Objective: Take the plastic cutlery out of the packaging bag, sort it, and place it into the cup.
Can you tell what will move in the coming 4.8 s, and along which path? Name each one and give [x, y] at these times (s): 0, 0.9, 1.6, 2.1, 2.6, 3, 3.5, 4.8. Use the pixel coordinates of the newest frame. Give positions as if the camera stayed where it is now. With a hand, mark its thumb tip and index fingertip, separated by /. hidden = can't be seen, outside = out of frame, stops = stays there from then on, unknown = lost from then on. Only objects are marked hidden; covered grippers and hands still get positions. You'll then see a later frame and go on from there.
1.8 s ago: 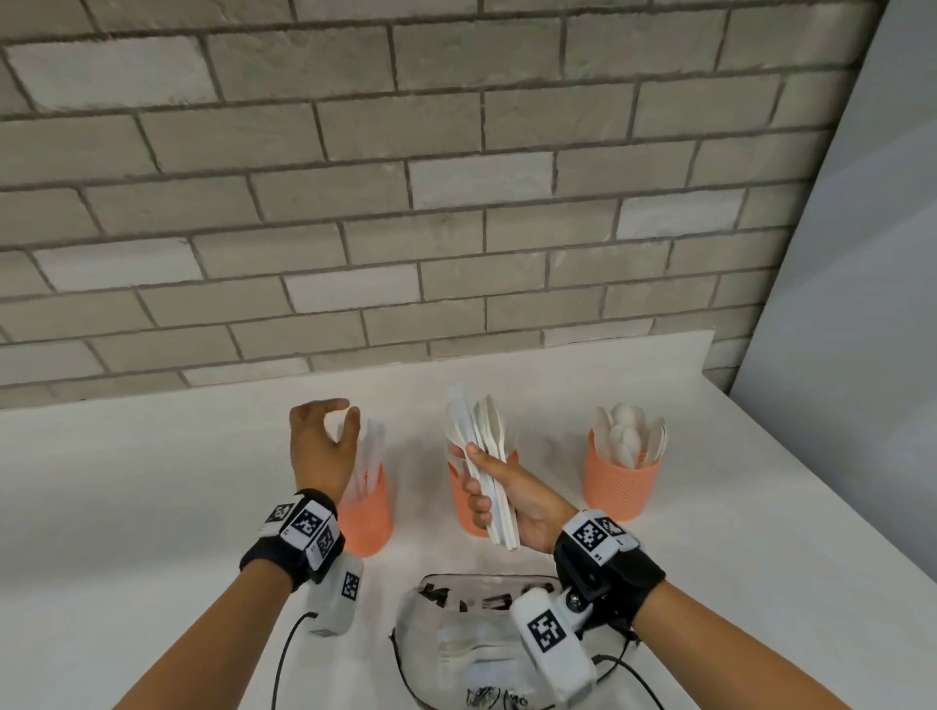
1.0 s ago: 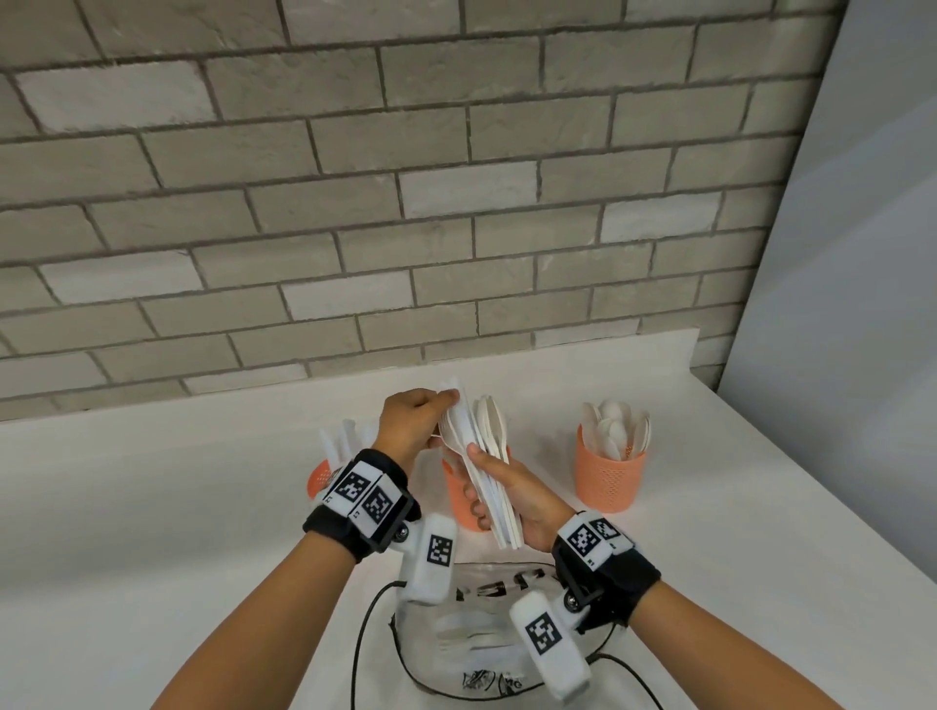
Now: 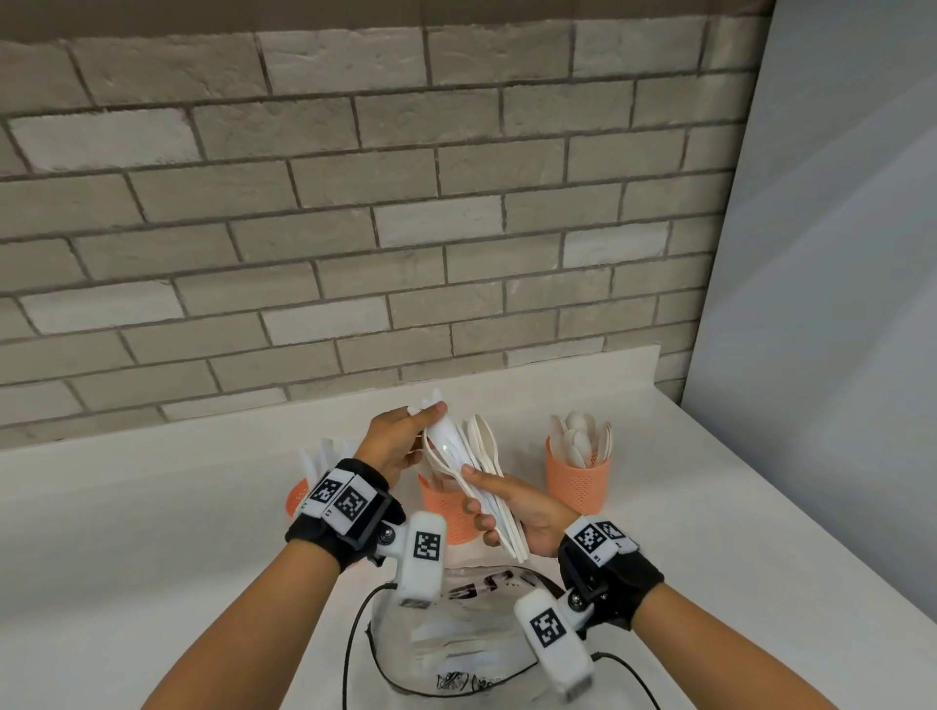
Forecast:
bunch of white plastic cutlery: [477, 480] [485, 467] [505, 473] [503, 467] [506, 471] [507, 477] [495, 467] [474, 464]
few white plastic knives: [447, 439] [447, 425] [361, 386] [430, 407] [432, 406] [382, 410] [278, 416] [318, 475]
left hand: [444, 403]/[428, 418] [435, 382]/[459, 395] [327, 339]/[348, 346] [466, 403]/[459, 410] [455, 392]/[447, 405] [377, 372]/[393, 381] [267, 357]/[277, 406] [443, 434]/[445, 453]
right hand: [460, 465]/[445, 477] [472, 462]/[451, 474] [485, 460]/[462, 473] [474, 452]/[466, 464] [478, 459]/[466, 469] [476, 452]/[464, 475] [486, 451]/[470, 459] [460, 440]/[456, 455]

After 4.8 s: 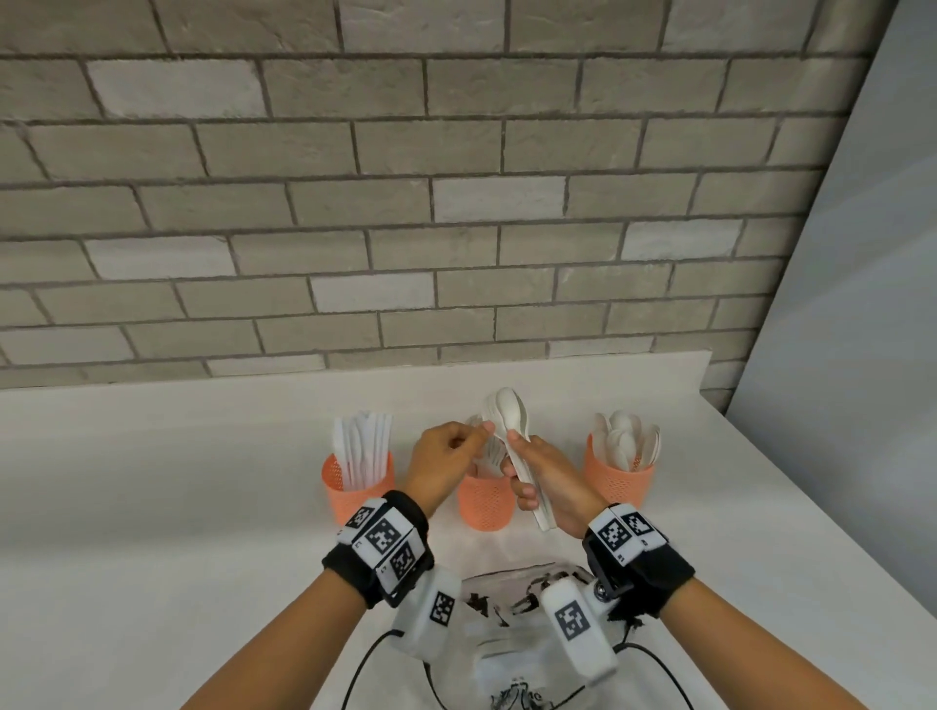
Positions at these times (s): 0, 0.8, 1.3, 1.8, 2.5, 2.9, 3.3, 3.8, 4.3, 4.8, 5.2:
bunch of white plastic cutlery: [521, 455] [511, 462] [539, 456] [570, 421] [672, 406] [646, 425] [639, 435] hidden hidden hidden hidden
few white plastic forks: hidden [481, 435] [466, 449] [461, 422] [468, 435] [481, 446] [493, 448] hidden hidden hidden hidden
left hand: [489, 420]/[488, 440] [491, 409]/[498, 448] [462, 401]/[481, 414] [456, 392]/[469, 402] [456, 397]/[456, 398] [472, 429]/[476, 420] [485, 432]/[475, 414] [514, 430]/[500, 394] [508, 425]/[503, 406] [469, 455]/[494, 459] [485, 624]/[497, 618]
right hand: [506, 428]/[499, 443] [494, 431]/[478, 448] [522, 431]/[513, 441] [552, 419]/[552, 421] [648, 393]/[653, 419] [624, 418]/[631, 417] [619, 409]/[659, 365] [620, 416]/[616, 404] [601, 421]/[600, 404] [538, 589]/[560, 579] [538, 605]/[526, 579]

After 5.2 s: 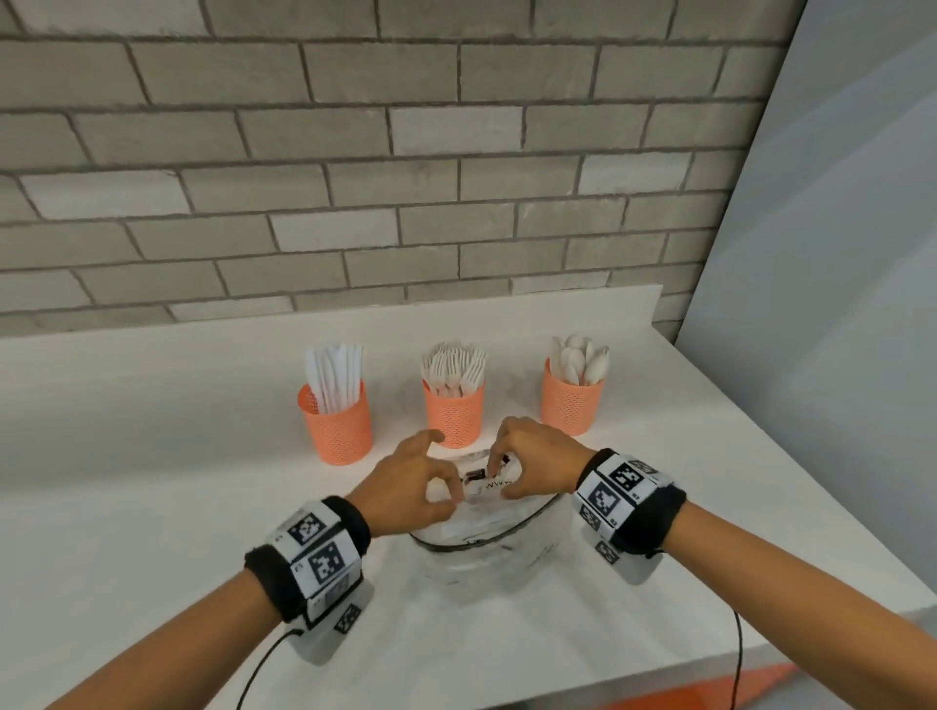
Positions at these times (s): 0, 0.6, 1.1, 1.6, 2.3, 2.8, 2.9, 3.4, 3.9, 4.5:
clear plastic bag with black trim: [483, 520] [461, 492] [456, 501] [456, 500] [448, 496] [453, 512] [455, 502] [476, 470] stops
handful of mixed white plastic cutlery: [464, 517] [464, 517] [415, 509] [416, 505] [422, 501] [424, 448] [450, 407] [522, 309] [500, 298] [510, 304]
left hand: [453, 508]/[463, 503] [400, 484]/[440, 433] [400, 510]/[425, 441] [387, 510]/[416, 437] [382, 507]/[399, 438] [394, 504]/[407, 446] [411, 503]/[414, 459] [448, 371]/[476, 385] [498, 387]/[522, 386] [472, 346]/[481, 341]
right hand: [498, 492]/[488, 474] [464, 535]/[456, 466] [454, 531]/[458, 496] [457, 514]/[458, 482] [452, 513]/[435, 492] [427, 468]/[418, 456] [441, 426]/[443, 426] [488, 314]/[500, 321] [467, 332]/[480, 327] [489, 345]/[491, 339]

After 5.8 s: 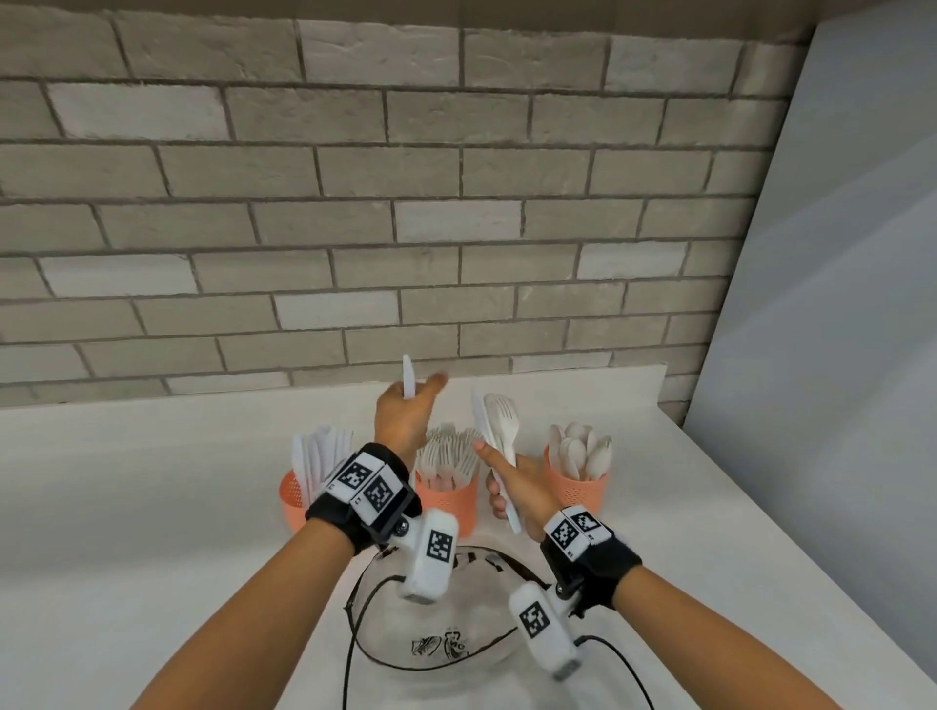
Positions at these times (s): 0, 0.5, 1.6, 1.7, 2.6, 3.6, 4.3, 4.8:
handful of mixed white plastic cutlery: [502, 454] [504, 458] [519, 453] [515, 454] [503, 457] [475, 454] [462, 444] [455, 445]
few white plastic knives: [410, 395] [451, 422] [456, 451] [459, 460] [374, 424] [325, 462] [314, 461] [314, 461]
left hand: [441, 372]/[431, 390] [471, 413]/[478, 425] [442, 399]/[460, 409] [468, 406]/[473, 420] [374, 387]/[384, 388] [331, 414]/[323, 425] [396, 395]/[393, 401] [461, 422]/[464, 438]
right hand: [475, 441]/[477, 461] [473, 450]/[480, 469] [507, 432]/[503, 470] [501, 433]/[499, 469] [479, 440]/[489, 472] [456, 444]/[455, 463] [449, 444]/[451, 458] [441, 464]/[450, 456]

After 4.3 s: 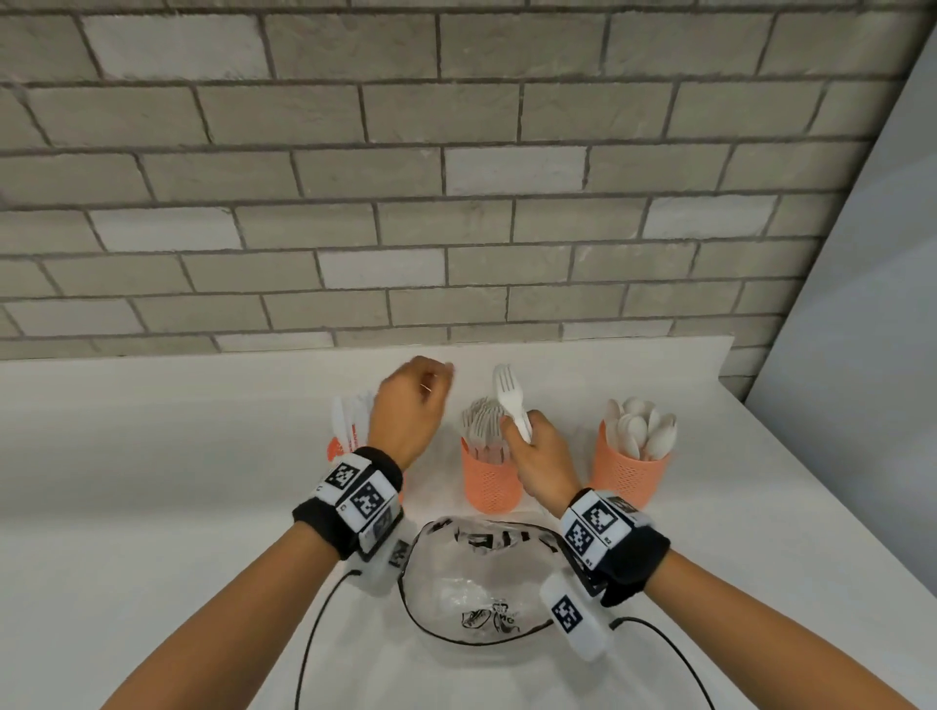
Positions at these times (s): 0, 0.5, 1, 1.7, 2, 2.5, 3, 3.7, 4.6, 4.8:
handful of mixed white plastic cutlery: [517, 417] [510, 418] [535, 417] [569, 425] [573, 417] [571, 423] [559, 423] [573, 420] [698, 381] [678, 390]
few white plastic forks: hidden hidden hidden [537, 443] [490, 378] [518, 370] [506, 357] [454, 349] [417, 373] [434, 374]
left hand: [448, 363]/[444, 369] [518, 394]/[520, 411] [543, 389]/[536, 412] [509, 392]/[538, 403] [506, 364]/[518, 363] [552, 366]/[541, 386] [519, 344]/[516, 361] [459, 330]/[468, 334] [422, 337]/[443, 370] [451, 353]/[460, 374]
right hand: [503, 417]/[504, 431] [495, 438]/[504, 429] [527, 419]/[518, 436] [556, 422]/[549, 426] [563, 423]/[562, 429] [565, 429]/[562, 443] [566, 432]/[560, 423] [595, 427]/[570, 449] [674, 363]/[664, 400] [652, 373]/[648, 409]

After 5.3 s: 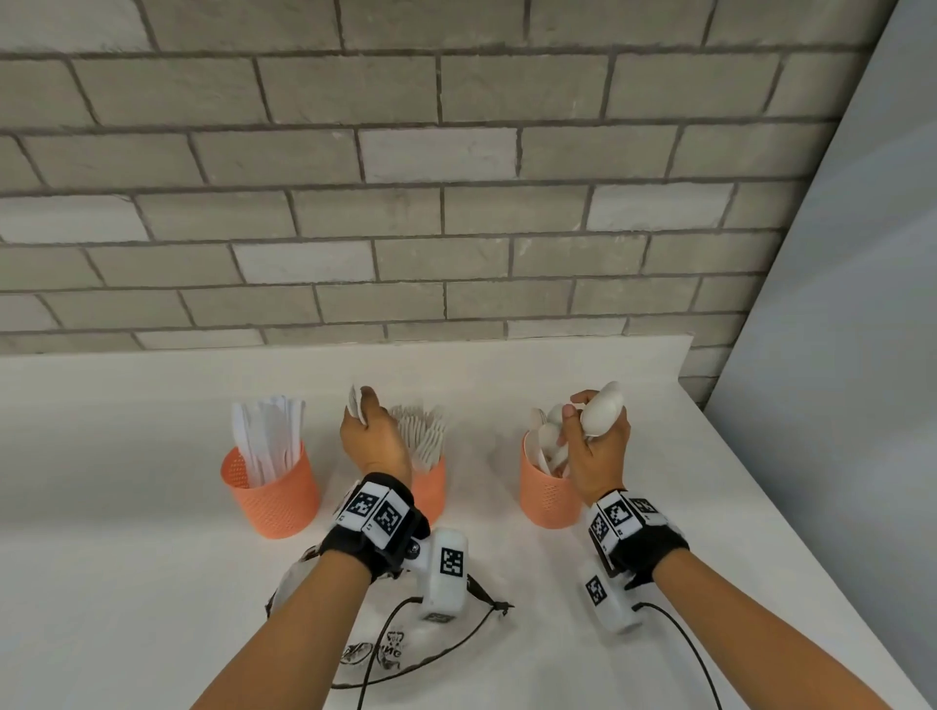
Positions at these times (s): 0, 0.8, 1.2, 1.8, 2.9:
handful of mixed white plastic cutlery: [594, 420] [577, 432] [550, 442] hidden hidden
few white plastic forks: [360, 413] [405, 425] [428, 431] hidden hidden
left hand: [365, 393]/[392, 409] [406, 408]/[398, 395] [408, 408]/[392, 396] [444, 420]/[400, 394] [447, 404]/[405, 377]
right hand: [568, 398]/[580, 397] [547, 418]/[574, 393] [554, 422]/[547, 410] [539, 432]/[534, 389] [485, 431]/[506, 377]

